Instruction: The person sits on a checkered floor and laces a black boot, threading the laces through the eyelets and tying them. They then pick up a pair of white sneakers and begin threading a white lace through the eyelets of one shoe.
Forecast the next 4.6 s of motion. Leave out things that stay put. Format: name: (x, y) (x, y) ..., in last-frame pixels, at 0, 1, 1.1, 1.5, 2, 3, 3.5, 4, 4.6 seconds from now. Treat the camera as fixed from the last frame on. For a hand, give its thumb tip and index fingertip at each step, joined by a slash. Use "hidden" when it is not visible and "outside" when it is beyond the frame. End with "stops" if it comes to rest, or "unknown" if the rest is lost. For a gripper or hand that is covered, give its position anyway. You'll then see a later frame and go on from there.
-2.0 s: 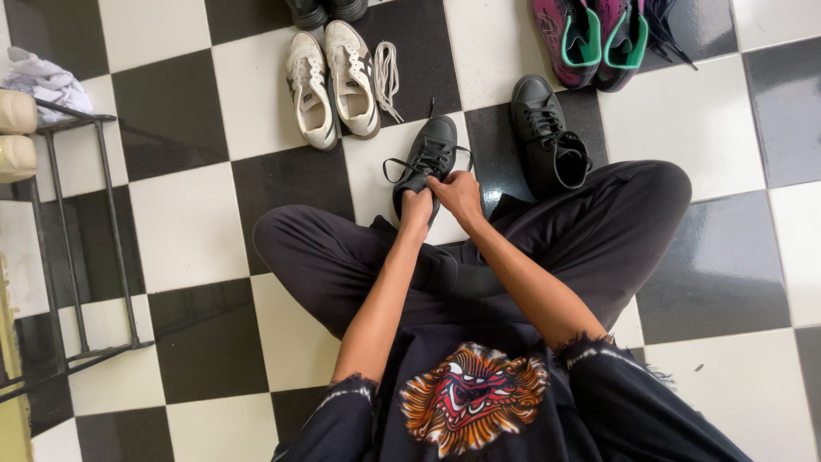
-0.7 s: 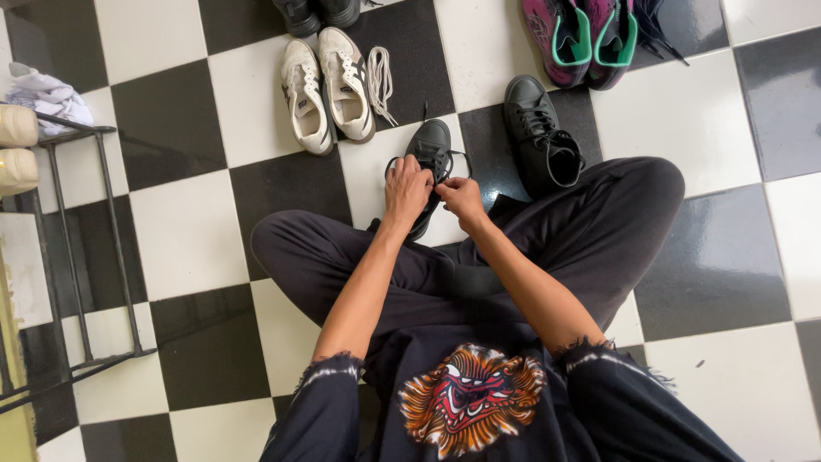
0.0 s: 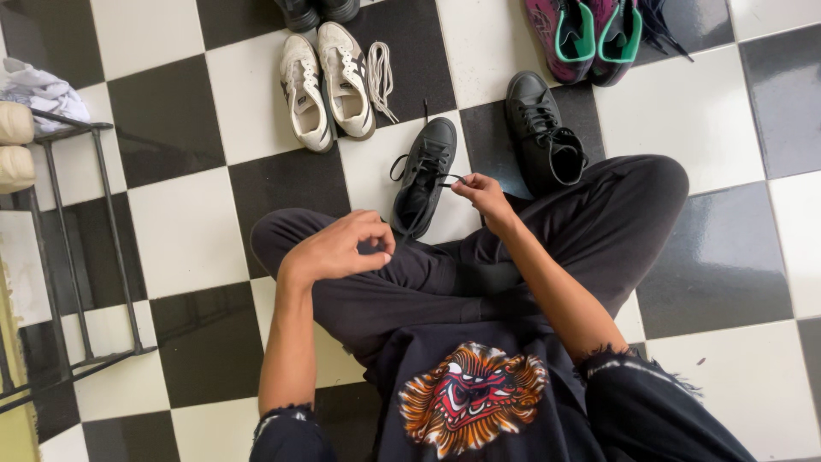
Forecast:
black shoelace: (434, 171) (427, 195) (428, 194) (426, 185) (429, 169) (437, 166) (436, 167) (436, 167) (416, 167)
left hand: (384, 262)/(383, 256) (448, 340)/(451, 332) (449, 343)/(451, 335) (440, 341)/(444, 334) (374, 310)/(373, 298) (430, 187)/(428, 184) (429, 186)/(426, 183) (425, 192)/(424, 185) (412, 199)/(403, 184)
right hand: (454, 185)/(460, 189) (431, 183)/(435, 175) (432, 182)/(433, 171) (433, 179)/(432, 176) (443, 175)/(444, 163) (441, 176)/(441, 181) (443, 181)/(441, 183) (441, 178)/(445, 177) (417, 171)/(430, 168)

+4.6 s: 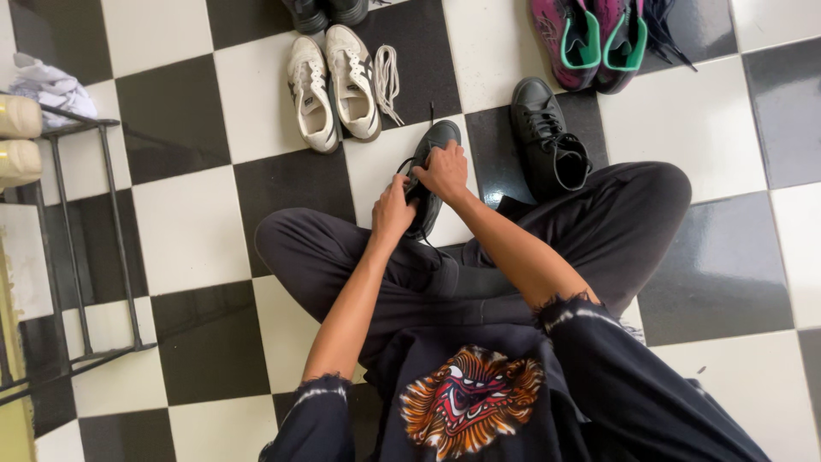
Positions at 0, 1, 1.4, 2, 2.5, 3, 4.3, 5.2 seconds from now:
black shoelace: (418, 167) (474, 153) (480, 154) (494, 149) (439, 175) (430, 179) (426, 167) (428, 204)
left hand: (414, 199)/(405, 183) (403, 188)/(411, 176) (403, 191)/(411, 173) (406, 195)/(414, 178) (404, 194)/(414, 181) (404, 193)/(414, 181) (408, 179)/(416, 164) (402, 171)/(412, 156)
right hand: (419, 171)/(433, 167) (555, 85)/(549, 94) (590, 96)/(571, 84) (592, 89)/(593, 91) (442, 163)/(443, 159) (426, 162)/(429, 163) (421, 178)/(425, 174) (465, 335)/(471, 328)

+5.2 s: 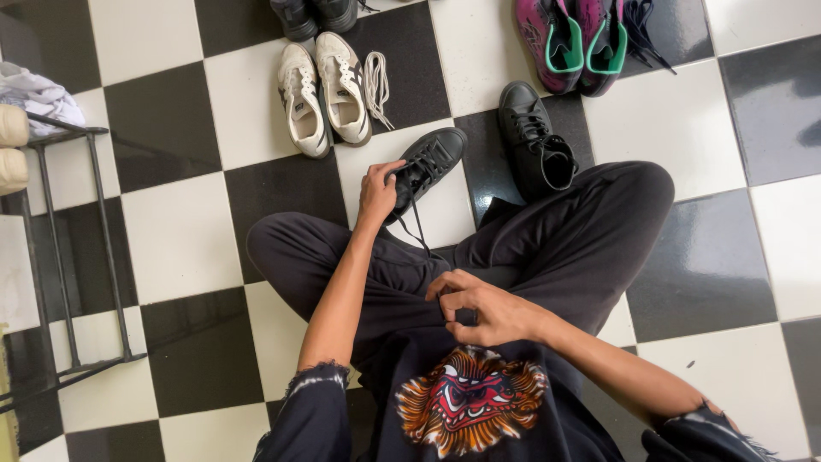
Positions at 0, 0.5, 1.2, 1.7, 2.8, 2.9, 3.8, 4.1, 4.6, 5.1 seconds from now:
black shoelace: (418, 205) (432, 187) (437, 163) (420, 164) (416, 178) (418, 177) (416, 178) (411, 181) (405, 194) (413, 172)
left hand: (393, 177)/(403, 163) (384, 174)/(381, 156) (393, 183)/(389, 175) (391, 179)/(388, 175) (398, 187)/(406, 181) (401, 187)/(407, 182) (349, 271)/(351, 265) (363, 294)/(366, 287) (400, 290)/(393, 288) (388, 179)/(390, 173)
right hand: (456, 332)/(462, 325) (472, 234)/(476, 233) (494, 163)/(489, 154) (441, 181)/(443, 173) (415, 192)/(420, 184) (415, 193)/(420, 183) (425, 192)/(428, 191) (420, 184)/(427, 188) (414, 179)/(416, 179) (422, 183)/(426, 187)

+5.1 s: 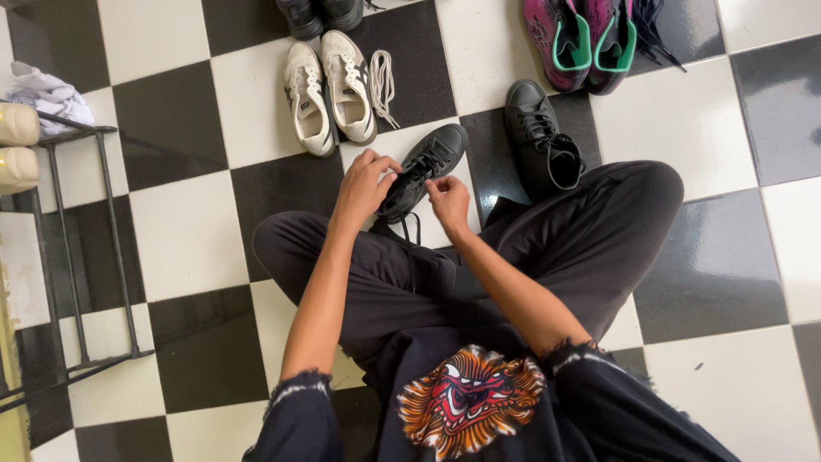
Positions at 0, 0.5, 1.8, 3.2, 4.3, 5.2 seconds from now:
black shoelace: (421, 171) (425, 171) (421, 181) (421, 172) (412, 180) (390, 170)
left hand: (395, 178)/(398, 171) (407, 166)/(413, 157) (401, 194)/(404, 188) (391, 228)/(385, 225) (381, 190)/(376, 191) (365, 158)/(364, 156)
right hand: (429, 181)/(434, 185) (425, 181)/(426, 185) (429, 187)/(429, 188) (433, 171)/(433, 168) (406, 220)/(398, 213) (402, 176)/(402, 177)

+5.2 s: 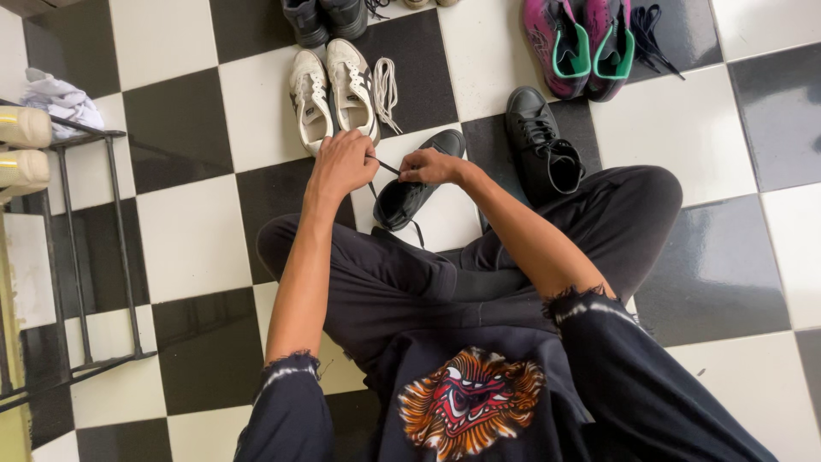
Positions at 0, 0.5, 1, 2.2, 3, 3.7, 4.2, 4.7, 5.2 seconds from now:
black shoelace: (393, 171) (413, 161) (424, 165) (431, 193) (427, 193) (424, 191) (423, 178) stops
left hand: (369, 159)/(368, 157) (380, 170)/(379, 186) (389, 159)/(381, 181) (397, 177)/(393, 191) (400, 177)/(396, 188) (402, 168)/(400, 179) (406, 160)/(411, 156) (418, 165)/(408, 164) (413, 165)/(406, 166)
right hand: (405, 177)/(404, 178) (403, 112)/(398, 128) (443, 90)/(431, 108) (434, 173)/(433, 186) (420, 170)/(424, 179) (420, 166)/(419, 162) (435, 165)/(427, 154) (437, 163)/(425, 156) (445, 171)/(430, 147)

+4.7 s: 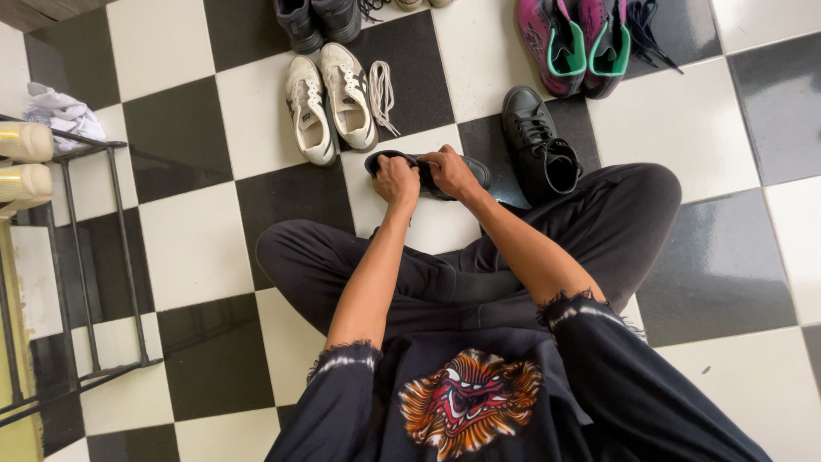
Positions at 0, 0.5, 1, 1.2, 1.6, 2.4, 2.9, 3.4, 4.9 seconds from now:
black shoelace: (425, 178) (419, 177) (394, 168) (378, 168) (376, 165) (399, 159) (436, 159) (425, 167) (432, 184)
left hand: (415, 168)/(405, 167) (410, 168)/(402, 169) (341, 181)/(340, 177) (312, 187)/(311, 184) (315, 174)/(313, 173) (380, 156)/(374, 144) (405, 181)/(396, 167) (400, 172)/(400, 170) (411, 185)/(410, 185)
right hand: (434, 165)/(422, 159) (443, 172)/(427, 149) (433, 148)/(431, 123) (439, 155)/(430, 137) (439, 158)/(427, 140) (400, 142)/(400, 149) (442, 127)/(444, 135) (442, 166)/(443, 164) (425, 199)/(434, 197)

